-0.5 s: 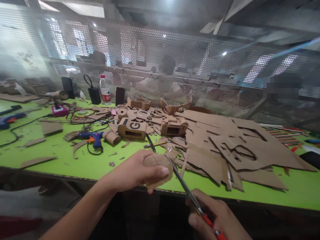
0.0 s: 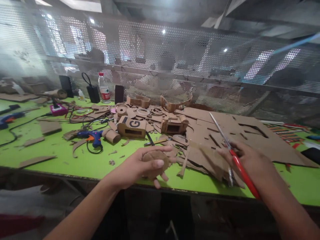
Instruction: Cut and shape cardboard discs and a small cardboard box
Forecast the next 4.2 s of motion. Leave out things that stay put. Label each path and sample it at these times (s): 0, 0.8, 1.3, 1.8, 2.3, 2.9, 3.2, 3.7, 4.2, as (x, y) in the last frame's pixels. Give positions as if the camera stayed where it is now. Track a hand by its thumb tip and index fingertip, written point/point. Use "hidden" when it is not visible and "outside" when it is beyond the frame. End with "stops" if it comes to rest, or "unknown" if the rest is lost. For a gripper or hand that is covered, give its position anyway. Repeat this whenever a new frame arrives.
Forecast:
scissors with red and yellow handles: (229, 147) (214, 143) (218, 146) stops
cardboard disc: (155, 163) (152, 155) (153, 161) (153, 164) (150, 163) (154, 176) (153, 216) outside outside
left hand: (167, 160)/(170, 154) (149, 140)/(158, 137) (156, 155)/(155, 150) (160, 165)/(153, 164) (157, 157)/(142, 167) (159, 181)/(165, 156) (158, 218)/(163, 179) outside/(175, 228) outside/(178, 237)
right hand: (217, 151)/(222, 151) (199, 145)/(198, 146) (164, 159)/(162, 159) (169, 160)/(163, 164) (166, 166)/(161, 171) (159, 177)/(158, 170) (162, 213)/(156, 204) outside outside

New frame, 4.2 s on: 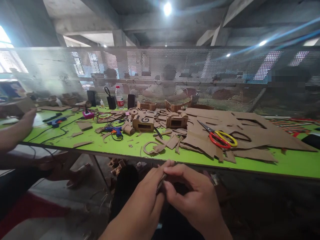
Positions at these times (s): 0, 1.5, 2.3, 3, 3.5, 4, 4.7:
cardboard disc: (162, 184) (156, 187) (157, 184) (159, 189) (160, 184) (161, 181) (159, 190)
left hand: (163, 188)/(173, 162) (164, 187)/(169, 166) (162, 186)/(168, 164) (166, 190)/(172, 166) (166, 186)/(172, 161) (163, 181)/(164, 153) (168, 184)/(169, 162)
right hand: (167, 183)/(163, 176) (164, 181)/(157, 178) (168, 180)/(158, 176) (167, 185)/(160, 181) (172, 175)/(164, 176) (168, 176)/(161, 180) (171, 185)/(166, 196)

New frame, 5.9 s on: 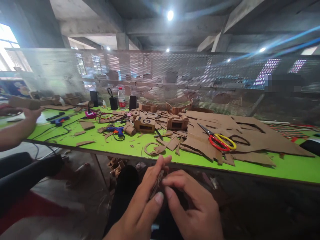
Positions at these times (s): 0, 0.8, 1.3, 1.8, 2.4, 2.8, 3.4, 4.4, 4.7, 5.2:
left hand: (157, 194)/(158, 162) (161, 198)/(164, 164) (160, 192)/(162, 160) (160, 193)/(164, 163) (163, 193)/(166, 167) (165, 188)/(170, 164) (163, 185)/(169, 163) (161, 183)/(165, 159) (159, 183)/(161, 155) (163, 189)/(167, 161)
right hand: (169, 187)/(162, 189) (171, 186)/(167, 194) (167, 186)/(162, 192) (168, 182)/(162, 187) (164, 182)/(163, 191) (167, 180)/(166, 188) (164, 178)/(165, 185) (167, 178)/(162, 180) (167, 179)/(159, 181) (170, 183)/(166, 185)

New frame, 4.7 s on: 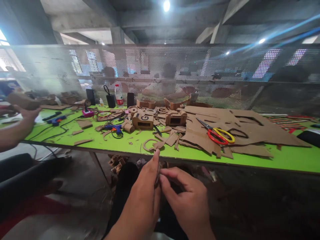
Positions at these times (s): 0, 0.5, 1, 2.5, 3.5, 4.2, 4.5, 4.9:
cardboard disc: (158, 175) (162, 176) (157, 174) (146, 146) (146, 136) stops
left hand: (157, 179)/(159, 151) (161, 184)/(164, 157) (157, 172)/(160, 158) (144, 137)/(144, 136) (146, 130)/(147, 131) stops
right hand: (165, 174)/(156, 177) (168, 178)/(164, 180) (165, 176)/(163, 179) (170, 192)/(173, 206) (162, 183)/(163, 182) (161, 183)/(163, 180) (156, 189)/(156, 184) (159, 217)/(160, 218)

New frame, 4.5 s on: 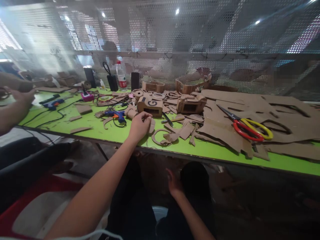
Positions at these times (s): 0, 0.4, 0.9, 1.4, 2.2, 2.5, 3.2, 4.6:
cardboard disc: (150, 125) (151, 126) (151, 126) (150, 123) (160, 145) (163, 150) (176, 173) (180, 191)
left hand: (150, 117)/(152, 118) (150, 118)/(152, 119) (150, 118)/(152, 118) (148, 116)/(148, 114) (156, 130)/(150, 130) (169, 158)/(161, 157) (178, 168)/(172, 174) (175, 185)/(184, 190)
right hand: (161, 180)/(161, 175) (164, 209)/(165, 210) (172, 234)/(169, 223) (144, 217)/(139, 203) (163, 145)/(162, 156) (166, 154)/(165, 155) (189, 173)/(183, 181) (196, 198)/(189, 187)

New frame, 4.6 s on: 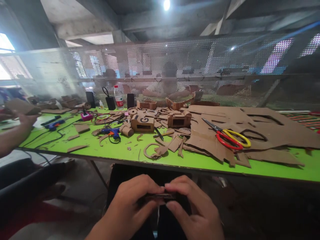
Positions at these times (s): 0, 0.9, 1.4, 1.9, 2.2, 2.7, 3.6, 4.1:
cardboard disc: (160, 197) (135, 137) (136, 138) (133, 137) (151, 160) (154, 182) (159, 196) (164, 199)
left hand: (158, 194)/(164, 197) (137, 132)/(133, 136) (138, 134)/(133, 138) (134, 132)/(132, 132) (150, 158)/(145, 155) (155, 176)/(156, 178) (158, 197)/(160, 195) (166, 188)/(153, 196)

